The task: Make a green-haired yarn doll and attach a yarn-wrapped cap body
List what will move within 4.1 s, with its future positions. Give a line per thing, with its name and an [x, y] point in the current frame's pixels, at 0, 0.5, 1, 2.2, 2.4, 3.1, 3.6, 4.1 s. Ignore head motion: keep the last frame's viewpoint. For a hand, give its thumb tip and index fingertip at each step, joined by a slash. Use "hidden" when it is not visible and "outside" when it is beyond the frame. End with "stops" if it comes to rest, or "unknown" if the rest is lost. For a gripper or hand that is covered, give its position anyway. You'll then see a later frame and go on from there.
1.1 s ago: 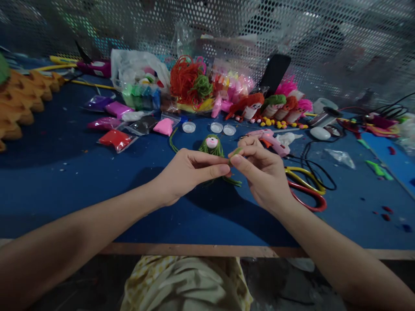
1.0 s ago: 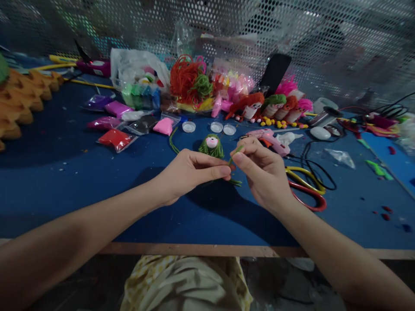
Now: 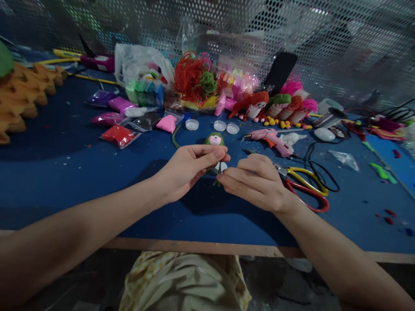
green yarn strand bundle: [218, 172] [217, 170] [220, 175] [216, 172] [219, 167] [194, 142] [193, 177] [216, 177]
white plastic bottle cap: [220, 125] [220, 125] [220, 125] [220, 125] [220, 125] [217, 125] [218, 186] [228, 162]
left hand: [232, 151]/[227, 153] [233, 158]/[223, 138] [232, 160]/[230, 145] [230, 164]/[227, 168] [226, 165]/[224, 168] [198, 126]/[198, 129] [218, 170]/[210, 170] [228, 169]/[218, 172]
right hand: [225, 181]/[214, 190] [227, 165]/[225, 158] [224, 164]/[222, 158] [229, 158]/[227, 160] [226, 161]/[224, 162] [221, 127]/[220, 129] [229, 194]/[225, 197] [231, 175]/[225, 177]

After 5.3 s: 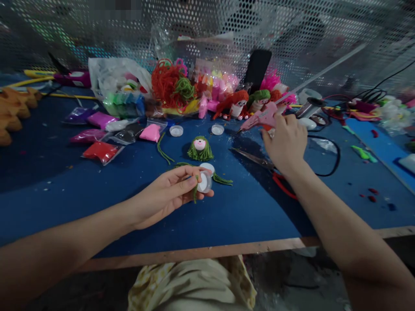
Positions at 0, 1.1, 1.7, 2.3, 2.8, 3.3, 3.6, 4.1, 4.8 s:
green yarn strand bundle: [195, 188] [191, 183] [193, 183] [193, 187] [194, 188] [194, 187] [193, 187] [193, 187] [203, 187]
white plastic bottle cap: [204, 181] [197, 174] [198, 174] [199, 179] stops
pink hot glue gun: [265, 117] [262, 143] [258, 144] [252, 149] [250, 151] [251, 150] [251, 150] [251, 150] [255, 131]
right hand: [263, 130]/[271, 115] [249, 152]/[257, 130] [245, 151]/[253, 133] [246, 153]/[243, 137] [249, 153]/[242, 141] [255, 150]/[244, 140] [256, 152]/[244, 139] [252, 153]/[246, 132] [253, 140]/[261, 126]

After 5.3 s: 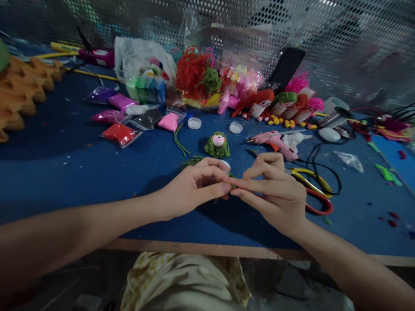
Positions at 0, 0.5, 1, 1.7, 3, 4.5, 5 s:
green yarn strand bundle: [230, 184] [265, 192] [246, 178] [238, 177] [234, 180] [232, 185] [235, 185]
left hand: [234, 188]/[232, 191] [229, 185]/[230, 183] [228, 178]/[228, 163] [231, 180]/[229, 171] [233, 180]/[229, 176] [235, 183]/[229, 176] [232, 186]/[229, 173]
right hand: [235, 186]/[224, 185] [257, 171]/[256, 173] [243, 172]/[237, 162] [243, 180]/[232, 177] [240, 188]/[248, 177] [239, 189]/[235, 197] [237, 191]/[236, 170]

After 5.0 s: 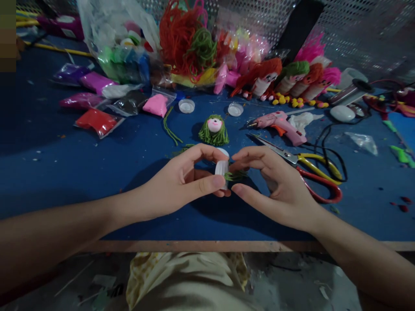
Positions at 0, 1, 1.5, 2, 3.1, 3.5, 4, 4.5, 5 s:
green yarn strand bundle: [233, 177] [241, 179] [242, 179] [243, 180] [241, 178] [243, 182] [243, 179] stops
white plastic bottle cap: [222, 174] [223, 175] [224, 176] [225, 177] [225, 178] [227, 182] [228, 185] [229, 188] [225, 177]
left hand: [229, 180]/[225, 164] [230, 188]/[226, 166] [230, 188]/[227, 168] [230, 191]/[228, 169] [228, 196]/[229, 171] [229, 201]/[230, 173] [230, 204]/[230, 175] [232, 207]/[230, 177] [232, 195]/[226, 168]
right hand: [235, 184]/[234, 160] [234, 183]/[230, 177] [233, 182]/[227, 180] [232, 183]/[228, 181] [233, 183]/[234, 174] [234, 182]/[228, 186] [233, 183]/[236, 175] [234, 181]/[236, 170] [237, 180]/[232, 176]

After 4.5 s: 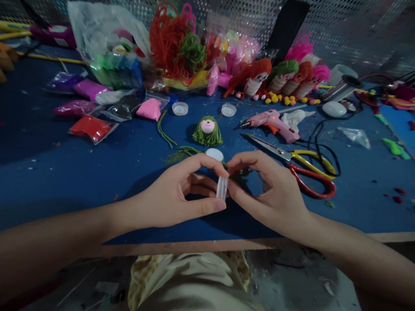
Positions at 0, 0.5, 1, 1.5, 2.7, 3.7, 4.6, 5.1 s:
green yarn strand bundle: [238, 177] [236, 176] [237, 177] [239, 177] [231, 169] [212, 181] [220, 160] [234, 191]
white plastic bottle cap: [222, 188] [218, 178] [222, 182] [224, 188] [215, 172] [199, 172] [205, 178] [207, 197]
left hand: [226, 206]/[223, 178] [225, 195]/[219, 168] [225, 199]/[223, 173] [226, 208]/[223, 178] [217, 186]/[219, 162] [218, 171]/[220, 157] [213, 167]/[210, 153] [221, 197]/[221, 160]
right hand: [228, 181]/[228, 170] [230, 180]/[224, 176] [226, 181]/[224, 185] [227, 180]/[228, 179] [238, 173]/[226, 170] [229, 191]/[205, 170] [291, 127]/[281, 158] [219, 201]/[209, 188]

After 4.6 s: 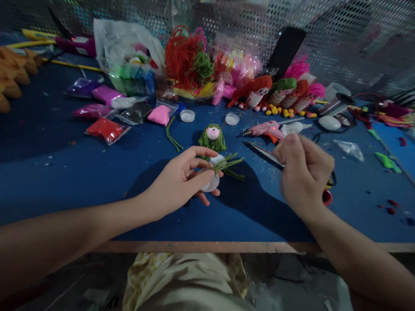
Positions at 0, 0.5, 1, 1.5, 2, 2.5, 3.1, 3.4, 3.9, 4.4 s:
green yarn strand bundle: [224, 164] [238, 192] [242, 181] [245, 190] [229, 176] [241, 184] [232, 179] [233, 176] [241, 185] hidden
white plastic bottle cap: [210, 181] [212, 198] [219, 186] [222, 187] [221, 185] [224, 190] [221, 181] [219, 179] [223, 182] [224, 187]
left hand: [218, 171]/[215, 157] [225, 199]/[225, 164] [230, 209]/[219, 173] [232, 210]/[224, 177] [232, 205]/[226, 176] [231, 211]/[233, 180] [227, 201]/[231, 171] [227, 200]/[226, 168] [229, 205]/[232, 174] [229, 209]/[234, 176]
right hand: [290, 137]/[281, 165] [223, 202]/[214, 189] [228, 182]/[225, 181] [227, 184]/[224, 186] [232, 194]/[224, 195] [230, 185]/[230, 191] [229, 181]/[220, 177] [232, 181]/[224, 176] [232, 183]/[227, 184] [228, 189]/[223, 190]

